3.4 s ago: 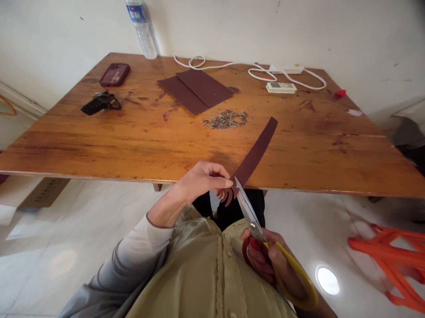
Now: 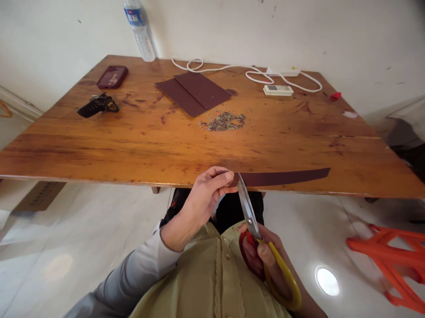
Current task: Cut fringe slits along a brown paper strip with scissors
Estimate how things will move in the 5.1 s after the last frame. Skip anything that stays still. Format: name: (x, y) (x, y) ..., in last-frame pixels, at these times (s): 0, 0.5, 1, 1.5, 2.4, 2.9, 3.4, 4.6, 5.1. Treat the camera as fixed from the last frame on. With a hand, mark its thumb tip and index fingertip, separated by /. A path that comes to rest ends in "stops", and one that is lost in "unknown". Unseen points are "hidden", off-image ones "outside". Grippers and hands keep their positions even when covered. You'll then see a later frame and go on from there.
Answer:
brown paper strip: (276, 178) (280, 182) (268, 182) (266, 185) (263, 189) (262, 189) (260, 190) (255, 192) (252, 189)
right hand: (255, 240)/(243, 241) (264, 246)/(241, 241) (264, 248)/(245, 247) (262, 246)/(245, 242) (261, 244)/(243, 247) (261, 247)/(244, 247) stops

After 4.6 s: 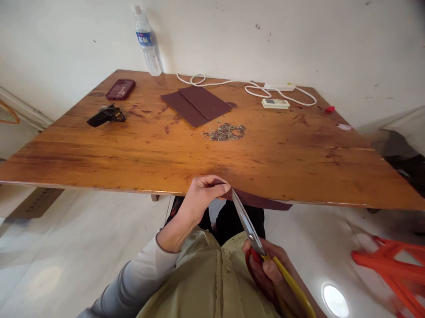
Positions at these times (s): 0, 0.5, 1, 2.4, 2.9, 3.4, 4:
brown paper strip: (256, 201) (254, 199) (250, 198) (247, 192) (257, 191) (254, 197) (266, 154)
scissors with red and yellow handles: (262, 254) (262, 254) (261, 254) (259, 257) (263, 251) (268, 247) (274, 239)
left hand: (233, 187)/(231, 190) (233, 184)/(231, 188) (232, 185)/(230, 188) (224, 173)/(220, 177) (227, 181)/(222, 179) (232, 182)/(224, 188) (238, 194)/(232, 189)
right hand: (263, 259)/(246, 253) (264, 259)/(247, 246) (262, 257)/(246, 248) (265, 264)/(239, 249) (246, 249)/(245, 240) (251, 245)/(258, 232) (260, 240)/(252, 223)

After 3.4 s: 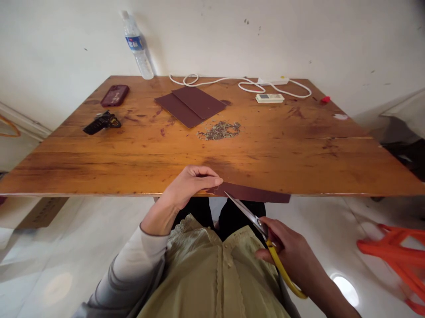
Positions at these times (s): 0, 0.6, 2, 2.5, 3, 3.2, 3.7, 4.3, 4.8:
brown paper strip: (249, 193) (258, 150) (229, 146) (227, 145) (237, 146) (238, 148) (240, 144) (242, 146) (242, 148)
scissors with red and yellow handles: (268, 241) (272, 233) (261, 244) (258, 243) (253, 235) (249, 234) stops
left hand: (227, 180)/(220, 186) (234, 191)/(228, 187) (225, 176)/(220, 174) (224, 174)/(218, 173) (231, 181)/(225, 180) (234, 182)/(227, 182) stops
right hand: (251, 240)/(257, 227) (258, 235)/(251, 218) (267, 251)/(244, 237) (264, 252)/(240, 241) (266, 249)/(233, 221) (256, 245)/(230, 218) (251, 238)/(230, 217) stops

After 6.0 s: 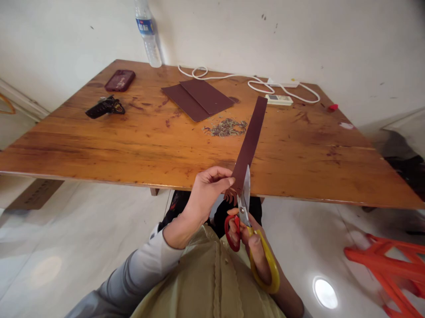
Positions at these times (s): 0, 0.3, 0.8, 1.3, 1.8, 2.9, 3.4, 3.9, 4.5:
brown paper strip: (250, 144) (253, 142) (253, 144) (247, 156) (240, 175) (245, 180) (245, 181) (247, 182) (248, 187)
scissors with red and yellow handles: (247, 230) (247, 230) (248, 232) (246, 233) (256, 240) (256, 246) (256, 248) stops
left hand: (238, 180)/(234, 179) (238, 180)/(234, 180) (237, 180)/(233, 180) (234, 183)/(229, 180) (235, 199)/(230, 201) (237, 206)/(234, 211) (237, 209)/(234, 214) (236, 210)/(234, 216) (233, 212)/(230, 218)
right hand: (255, 232)/(229, 214) (252, 231)/(229, 218) (254, 231)/(228, 220) (253, 231)/(227, 221) (263, 238)/(237, 236) (263, 244)/(238, 242) (262, 251)/(237, 240) (267, 250)/(238, 245) (267, 247)/(238, 251)

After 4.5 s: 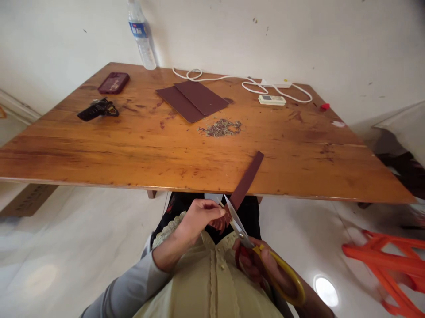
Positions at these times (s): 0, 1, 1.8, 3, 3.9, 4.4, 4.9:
brown paper strip: (243, 186) (237, 182) (238, 182) (239, 186) (244, 161) (251, 158) (255, 158)
scissors with red and yellow handles: (254, 249) (260, 257) (261, 254) (259, 256) (245, 230) (236, 225) (237, 226)
left hand: (229, 212)/(225, 218) (223, 206)/(221, 212) (222, 206)/(219, 211) (219, 209)/(216, 215) (227, 171)/(224, 170) (226, 160)/(221, 168) (226, 162)/(219, 169)
right hand: (262, 246)/(234, 251) (267, 260)/(241, 254) (266, 251)/(243, 255) (262, 254)/(243, 259) (258, 230)/(228, 227) (239, 226)/(221, 221) (242, 225)/(221, 224)

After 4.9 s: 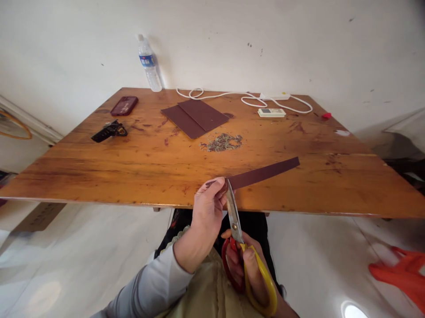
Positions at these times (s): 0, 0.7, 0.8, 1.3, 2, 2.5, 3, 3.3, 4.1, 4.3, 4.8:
brown paper strip: (255, 176) (253, 180) (253, 180) (254, 184) (255, 184) (256, 188) (259, 193) (259, 195) (255, 201) (255, 200) (256, 206)
scissors with red and yellow handles: (241, 246) (243, 248) (243, 248) (246, 250) (245, 252) (247, 253) (252, 255) (251, 256) (255, 257) stops
left hand: (227, 180)/(220, 186) (226, 181)/(218, 188) (226, 181)/(218, 189) (228, 182)/(221, 188) (229, 182)/(222, 188) (229, 183)/(225, 189) (229, 184)/(225, 187) (229, 183)/(225, 187) (229, 184)/(228, 188) (228, 183)/(227, 188) (231, 186)/(229, 191)
right hand: (246, 246)/(225, 243) (249, 245)/(226, 247) (249, 246)/(226, 246) (262, 251)/(227, 247) (258, 254)/(228, 246) (253, 251)/(230, 254) (264, 255)/(233, 254) (266, 256)/(232, 254) (260, 252)/(243, 264) (262, 253)/(241, 261) (267, 253)/(243, 267)

